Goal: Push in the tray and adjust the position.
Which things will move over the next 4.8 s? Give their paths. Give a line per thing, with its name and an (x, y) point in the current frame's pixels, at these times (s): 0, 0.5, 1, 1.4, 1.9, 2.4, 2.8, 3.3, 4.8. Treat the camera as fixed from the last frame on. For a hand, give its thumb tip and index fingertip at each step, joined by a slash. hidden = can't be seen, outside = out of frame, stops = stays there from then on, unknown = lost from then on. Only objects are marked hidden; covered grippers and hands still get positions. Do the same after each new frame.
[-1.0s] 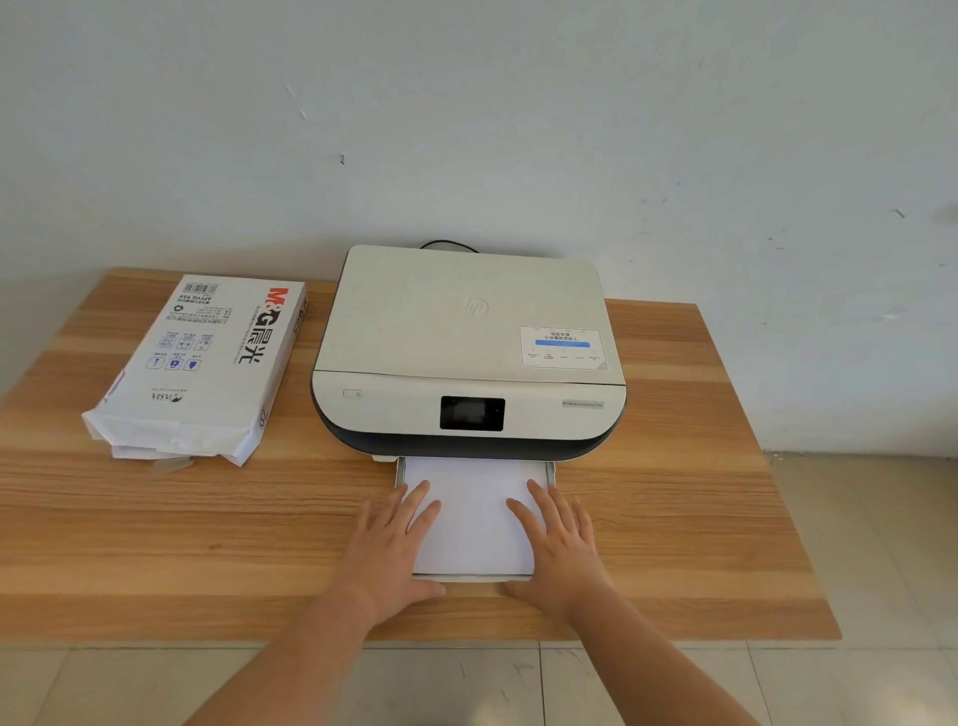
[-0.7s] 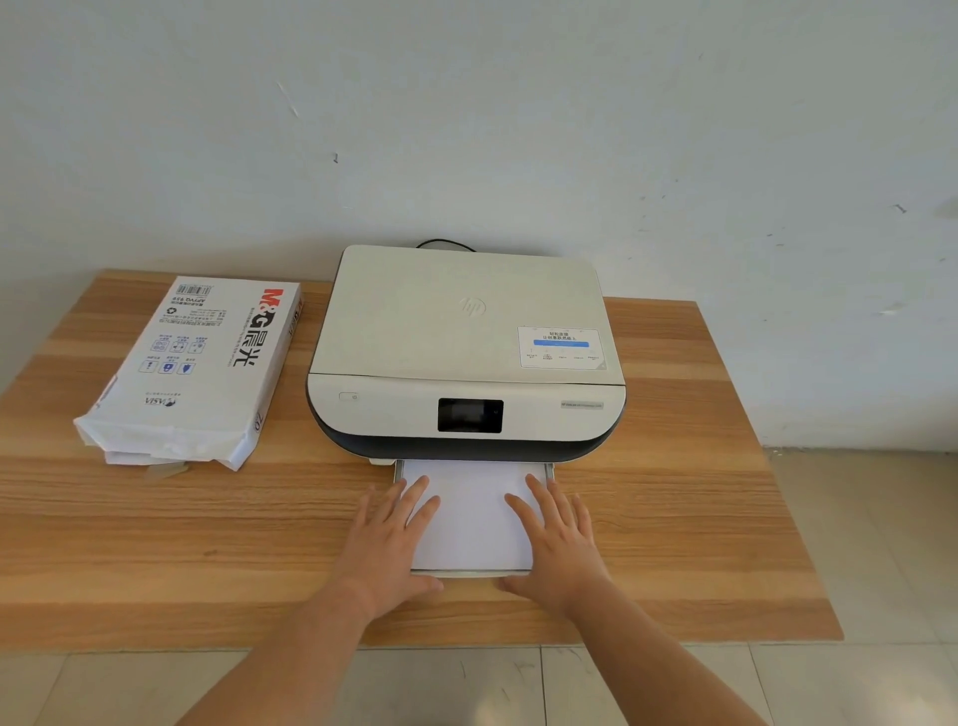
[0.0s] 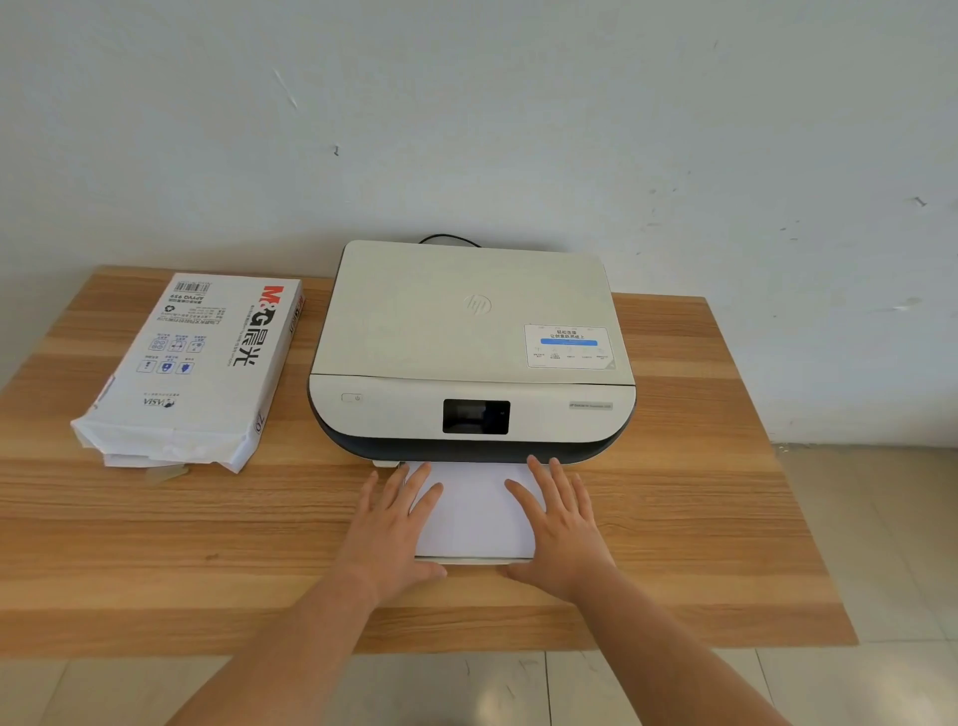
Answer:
printer paper tray with white paper: (474, 512) (476, 501) (475, 490) (475, 482) (475, 479) (476, 476) (476, 473) (476, 470) (474, 464)
left hand: (452, 558)/(441, 474) (449, 542)/(444, 458) (447, 516)/(437, 427) (444, 500)/(431, 415) (438, 500)/(427, 419) (434, 495)/(427, 419) (434, 491)/(426, 420) (432, 485)/(427, 418) (433, 477)/(429, 414)
right hand: (498, 560)/(509, 475) (499, 538)/(511, 454) (503, 518)/(516, 429) (508, 504)/(526, 417) (511, 499)/(525, 418) (510, 489)/(526, 419) (512, 487)/(526, 418) (512, 480)/(526, 418) (512, 470)/(527, 418)

